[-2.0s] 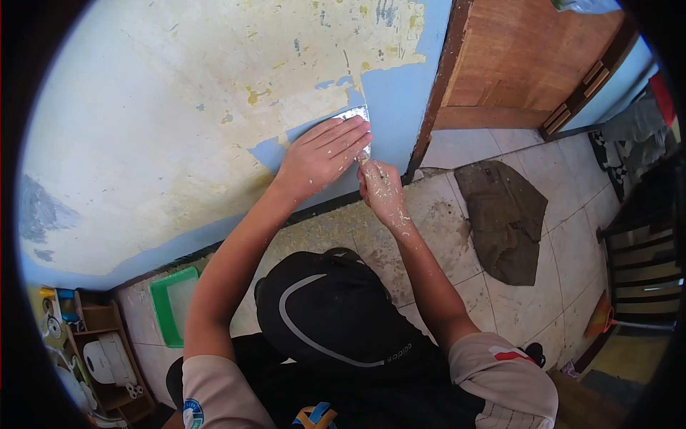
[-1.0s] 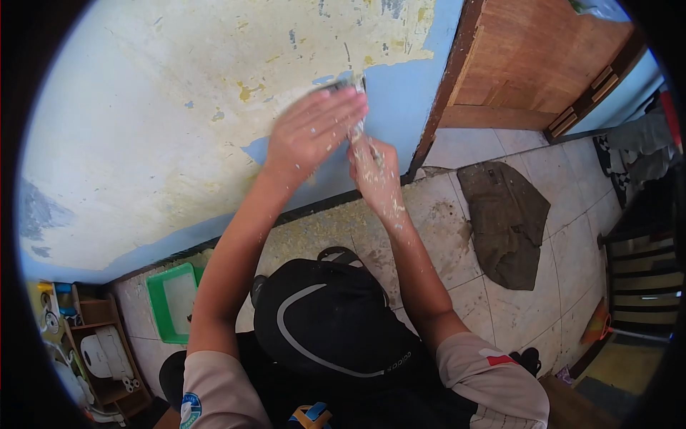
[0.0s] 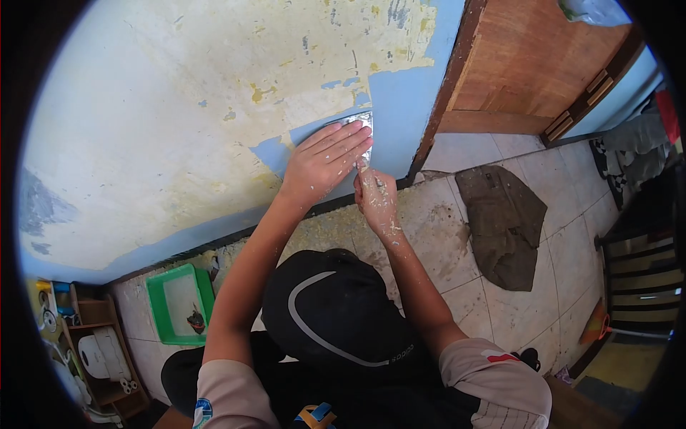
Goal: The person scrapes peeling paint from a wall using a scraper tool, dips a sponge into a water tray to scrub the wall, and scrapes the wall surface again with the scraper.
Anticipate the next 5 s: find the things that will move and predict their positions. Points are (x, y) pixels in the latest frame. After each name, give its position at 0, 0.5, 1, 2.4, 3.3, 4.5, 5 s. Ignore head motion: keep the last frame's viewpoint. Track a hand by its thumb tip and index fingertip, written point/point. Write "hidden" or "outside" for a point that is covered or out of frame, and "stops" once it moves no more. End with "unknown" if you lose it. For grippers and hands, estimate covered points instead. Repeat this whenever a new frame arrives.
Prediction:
metal paint scraper: (364, 150) (364, 146) (362, 135) (362, 141) (353, 119) (378, 171) (368, 158)
left hand: (351, 159)/(370, 141) (352, 151)/(369, 135) (353, 140)/(370, 123) (349, 154)/(367, 130) (335, 140)/(352, 114) (330, 192)/(339, 174) (341, 201)/(349, 197)
right hand: (361, 162)/(359, 192) (362, 154)/(360, 186) (362, 141)/(359, 176) (362, 145)/(364, 185) (351, 133)/(352, 172) (385, 179)/(377, 206) (374, 174)/(365, 185)

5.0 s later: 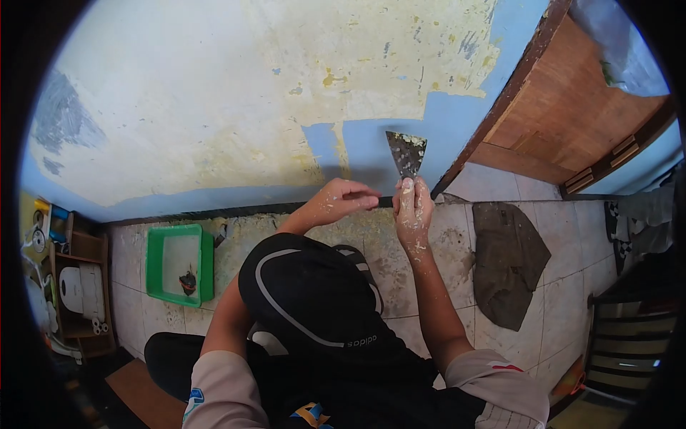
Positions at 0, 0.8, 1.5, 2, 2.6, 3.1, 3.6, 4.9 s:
metal paint scraper: (407, 165) (398, 155) (385, 156) (382, 157) (382, 159) (384, 169) (381, 183) (374, 204)
left hand: (373, 198)/(379, 197) (387, 138)/(398, 150) (374, 140)/(388, 148) (370, 138)/(379, 153) (373, 143)/(381, 156) (375, 155)/(385, 167) (375, 172)/(381, 184) (368, 195)/(376, 204)
right hand: (409, 181)/(398, 189) (396, 174)/(383, 184) (385, 177)/(374, 191) (378, 178)/(371, 179) (377, 180)/(370, 190) (380, 189)/(372, 203) (378, 202)/(372, 215) (374, 218)/(368, 233)

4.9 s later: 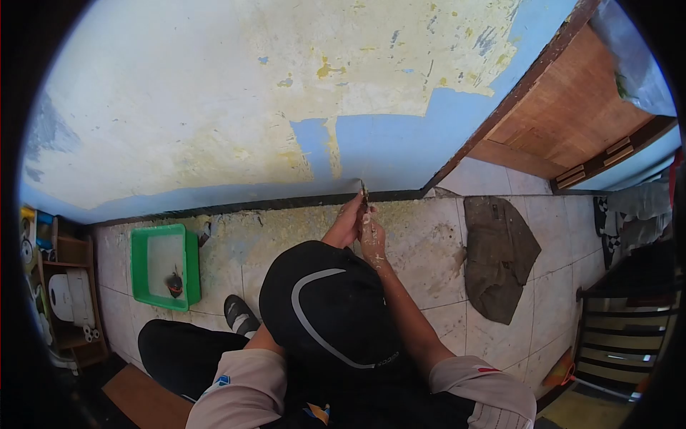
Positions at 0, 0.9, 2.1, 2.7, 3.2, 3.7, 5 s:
metal paint scraper: (366, 201) (376, 197) (376, 196) (376, 195) (375, 192) (381, 185) (377, 194)
left hand: (359, 191)/(368, 201) (369, 185)/(372, 197) (369, 184)/(372, 195) (369, 184)/(371, 193) (369, 184)/(370, 190) (375, 177)/(379, 187) (369, 187)/(379, 193)
right hand: (365, 215)/(359, 230) (376, 205)/(369, 225) (376, 203)/(370, 224) (376, 204)/(369, 224) (370, 201)/(363, 221) (377, 193)/(370, 214) (375, 202)/(365, 214)

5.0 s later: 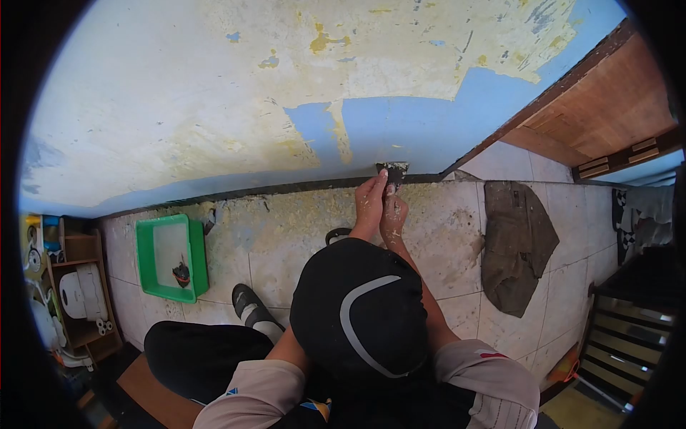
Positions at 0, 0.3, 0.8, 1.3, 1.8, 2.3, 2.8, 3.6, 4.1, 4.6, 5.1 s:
metal paint scraper: (392, 180) (392, 181) (393, 176) (394, 181) (396, 177) (397, 169) (398, 170) (399, 168) (404, 162) (405, 159) (404, 153)
left hand: (384, 173)/(394, 180) (383, 173)/(394, 180) (386, 168)/(395, 175) (386, 172)/(396, 179) (387, 168)/(397, 175) (388, 160)/(397, 168) (389, 160)/(397, 168) (390, 157)/(398, 164) (395, 150)/(403, 161) (397, 149)/(408, 157) (395, 145)/(405, 155)
right hand: (390, 188)/(379, 201) (388, 188)/(376, 199) (386, 186)/(372, 199) (391, 188)/(376, 200) (392, 185)/(379, 200) (393, 181)/(380, 198) (394, 174)/(374, 189) (398, 173)/(379, 194) (400, 171)/(382, 195) (403, 171)/(384, 188) (402, 167)/(383, 183)

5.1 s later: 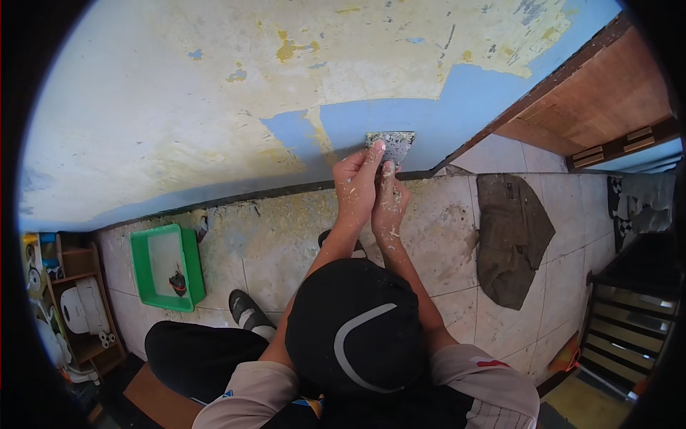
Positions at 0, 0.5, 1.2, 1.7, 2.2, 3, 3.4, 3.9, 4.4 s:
metal paint scraper: (390, 154) (393, 152) (389, 159) (393, 152) (394, 145) (394, 147) (395, 146) (397, 141) (395, 138)
left hand: (380, 147)/(391, 157) (382, 141)/(393, 150) (381, 145)/(390, 153) (385, 140)/(394, 148) (385, 133)/(397, 144) (383, 136)/(391, 145) (385, 130)/(393, 137) (390, 126)/(397, 134) (382, 129)/(390, 136)
right hand: (389, 168)/(370, 185) (390, 165)/(371, 191) (389, 168)/(370, 194) (394, 161)/(375, 191) (395, 156)/(372, 174) (393, 157)/(372, 171) (395, 154)/(374, 181) (398, 152)/(380, 188) (391, 156)/(371, 186)

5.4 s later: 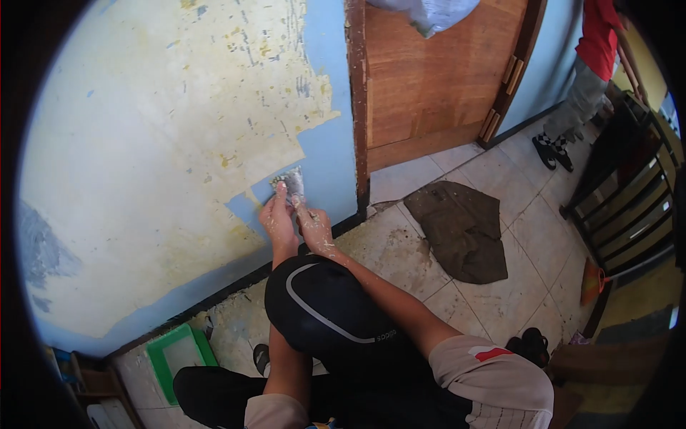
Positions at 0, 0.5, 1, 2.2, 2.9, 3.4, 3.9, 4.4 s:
metal paint scraper: (293, 191) (296, 195) (295, 188) hidden hidden (279, 275) (173, 348) (183, 344)
dark wet sponge: (197, 376) (197, 376) (197, 376) (197, 376) (206, 372) (177, 367) (181, 340) (182, 355)
left hand: (281, 186)/(289, 187) (285, 190)/(293, 191) (284, 184)/(294, 192) (182, 375)/(177, 371) (210, 372)/(201, 369) (163, 367)/(172, 362) (172, 351)/(174, 336) (173, 362)/(173, 350)
right hand: (294, 201)/(300, 227) (300, 202)/(302, 229) (298, 194)/(301, 222) (362, 277)/(371, 275) (314, 288)/(323, 286) (288, 281)/(299, 281) (185, 344)/(176, 342) (199, 339)/(189, 336)

